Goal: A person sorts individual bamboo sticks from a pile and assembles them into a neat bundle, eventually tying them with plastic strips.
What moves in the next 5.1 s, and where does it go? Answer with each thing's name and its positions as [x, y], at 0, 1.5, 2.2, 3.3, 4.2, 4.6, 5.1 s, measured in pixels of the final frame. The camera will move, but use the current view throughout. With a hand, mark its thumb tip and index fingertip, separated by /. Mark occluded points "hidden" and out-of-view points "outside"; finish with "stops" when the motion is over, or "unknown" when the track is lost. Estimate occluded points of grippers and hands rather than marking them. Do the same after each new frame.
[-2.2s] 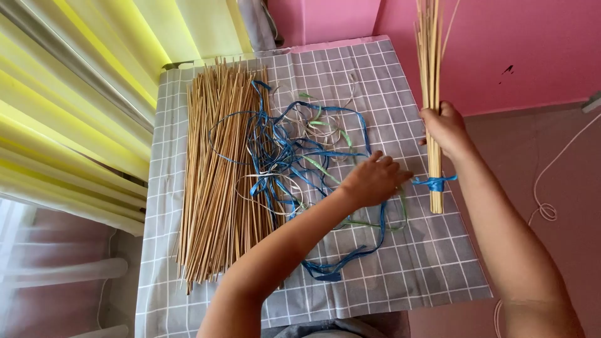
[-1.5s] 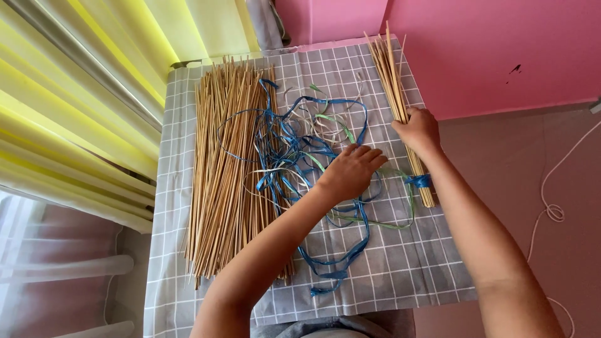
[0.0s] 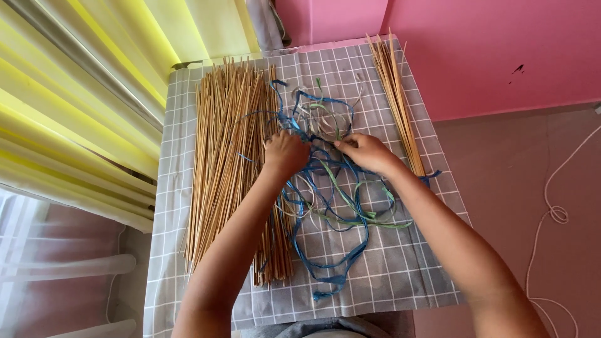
tangle of plastic strips: [324, 160] [331, 159] [329, 155] [325, 152] [331, 150] [332, 150] [333, 154]
left hand: [315, 144]/[294, 147] [320, 135]/[318, 141] [307, 128]/[311, 130] [273, 136]/[265, 133] [278, 125]/[272, 123] [309, 128]/[307, 130] [296, 142]/[289, 143]
right hand: [335, 143]/[343, 144] [340, 123]/[343, 124] [321, 119]/[343, 104] [327, 138]/[342, 100] [373, 158]/[382, 151] [371, 168]/[376, 166] [394, 182]/[393, 170]

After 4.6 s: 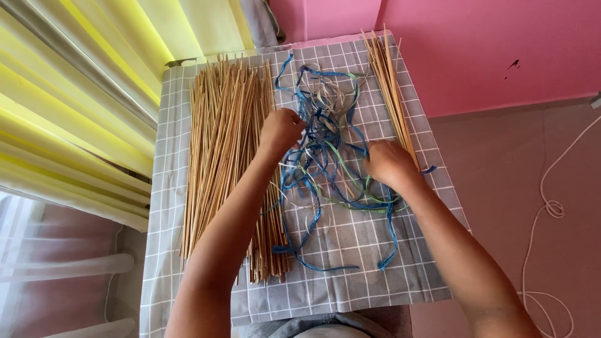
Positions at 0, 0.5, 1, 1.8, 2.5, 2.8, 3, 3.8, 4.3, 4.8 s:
tangle of plastic strips: [328, 148] [328, 153] [336, 151] [330, 161] [328, 167] [328, 167] [328, 167] [341, 174] [345, 198] outside
small untied bunch of bamboo sticks: hidden hidden hidden hidden hidden hidden hidden [284, 226] [294, 248] [280, 227]
left hand: [304, 127]/[303, 129] [291, 141]/[284, 141] [323, 178]/[317, 154] [276, 154]/[278, 149] [248, 174]/[224, 165] [237, 170]/[228, 164] [238, 172]/[231, 173] [285, 244]/[280, 240] [294, 265]/[290, 259] [285, 248]/[282, 244]
right hand: [366, 166]/[372, 164] [389, 180]/[388, 167] [375, 230]/[370, 210] [362, 234]/[363, 214] [300, 242]/[299, 231] [277, 219]/[266, 205] [287, 219]/[278, 207] [379, 103]/[386, 107] [346, 103]/[357, 112] [309, 169]/[314, 166]

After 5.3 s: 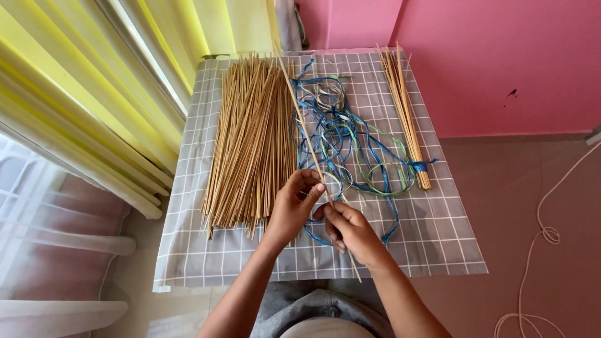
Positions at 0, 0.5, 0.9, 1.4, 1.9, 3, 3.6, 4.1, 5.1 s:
small untied bunch of bamboo sticks: [315, 160] [348, 158] [343, 161] [340, 158] [337, 138] [368, 128] [355, 132] [342, 128] [363, 119]
left hand: [324, 186]/[319, 179] [260, 147]/[254, 147] [258, 150]/[251, 153] [263, 147]/[258, 150] [319, 179]/[318, 177] [283, 174]/[280, 172] [274, 171]/[267, 175] [292, 169]/[296, 171] [272, 158]/[268, 159]
right hand: [327, 205]/[320, 215] [358, 200]/[343, 200] [355, 202]/[342, 203] [356, 202]/[343, 204] [336, 170]/[329, 163] [365, 169]/[355, 172] [356, 178]/[346, 180] [343, 170]/[333, 172] [361, 156]/[358, 169]

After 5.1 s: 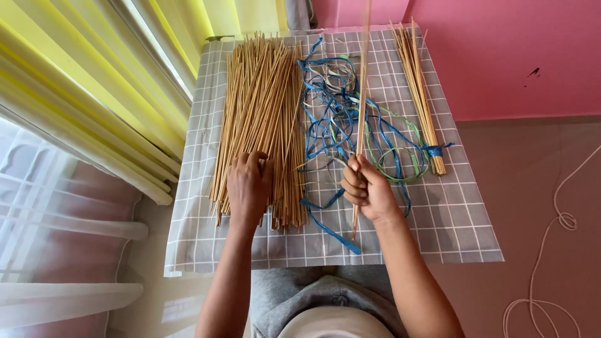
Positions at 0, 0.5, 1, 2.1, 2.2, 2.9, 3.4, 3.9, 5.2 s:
small untied bunch of bamboo sticks: [362, 117] [355, 118] [355, 118] [367, 125] [366, 125] [262, 106] [293, 109] [347, 116] [343, 116]
left hand: [270, 158]/[266, 160] [267, 159]/[260, 164] [263, 154]/[266, 156] [363, 189]/[341, 176] [356, 177]/[340, 158] [254, 108]/[270, 107] [298, 119]/[312, 129] [301, 131]/[301, 137] [326, 153]/[329, 156]
right hand: [361, 156]/[357, 169] [362, 160]/[358, 171] [362, 159]/[359, 171] [361, 162]/[355, 181] [361, 163]/[360, 183] [360, 162]/[327, 167] [346, 178]/[325, 182] [360, 166]/[356, 177] [352, 166]/[341, 175]

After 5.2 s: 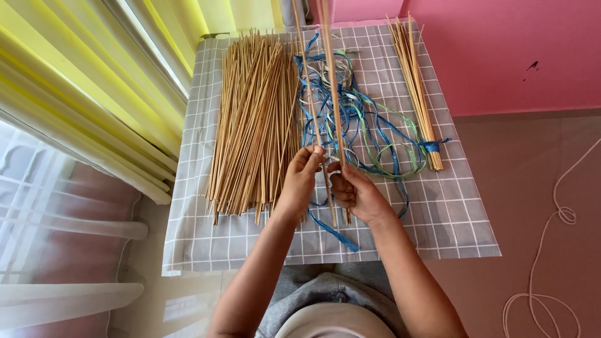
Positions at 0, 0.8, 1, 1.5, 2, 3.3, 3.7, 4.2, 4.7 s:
small untied bunch of bamboo sticks: [336, 113] [342, 109] [345, 110] [346, 110] [346, 111] [347, 111] [350, 111] stops
left hand: [319, 150]/[323, 153] [236, 158]/[240, 117] [254, 144]/[250, 142] [255, 148]/[247, 153] [250, 124]/[245, 124] [283, 156]/[274, 153] [263, 150]/[260, 153] [260, 163]/[257, 165] [246, 144]/[250, 143]
right hand: [346, 162]/[335, 172] [359, 156]/[335, 171] [358, 155]/[338, 172] [357, 156]/[340, 173] [357, 155]/[340, 172] [358, 155]/[336, 173] [360, 155]/[342, 176] [359, 154]/[350, 175] [360, 154]/[348, 174]

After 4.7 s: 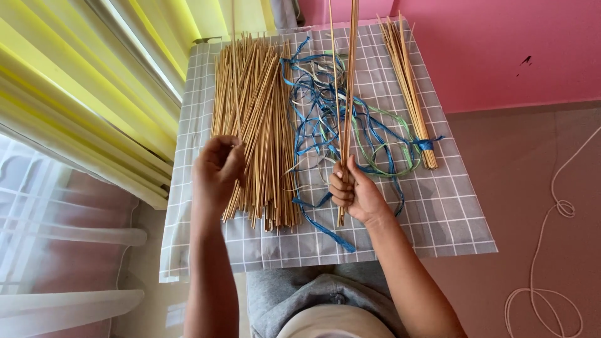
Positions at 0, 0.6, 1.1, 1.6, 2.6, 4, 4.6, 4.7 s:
left hand: [237, 150]/[241, 148] [328, 147]/[325, 142] [270, 157]/[257, 159] [247, 151]/[245, 157] [271, 140]/[267, 136] [328, 162]/[326, 160] [276, 149]/[272, 144] [256, 149]/[252, 151]
right hand: [353, 155]/[342, 175] [341, 164]/[335, 181] [357, 154]/[335, 174] [360, 154]/[338, 176] [341, 163]/[343, 184] [341, 165]/[335, 177] [348, 161]/[342, 183] [346, 163]/[338, 182]

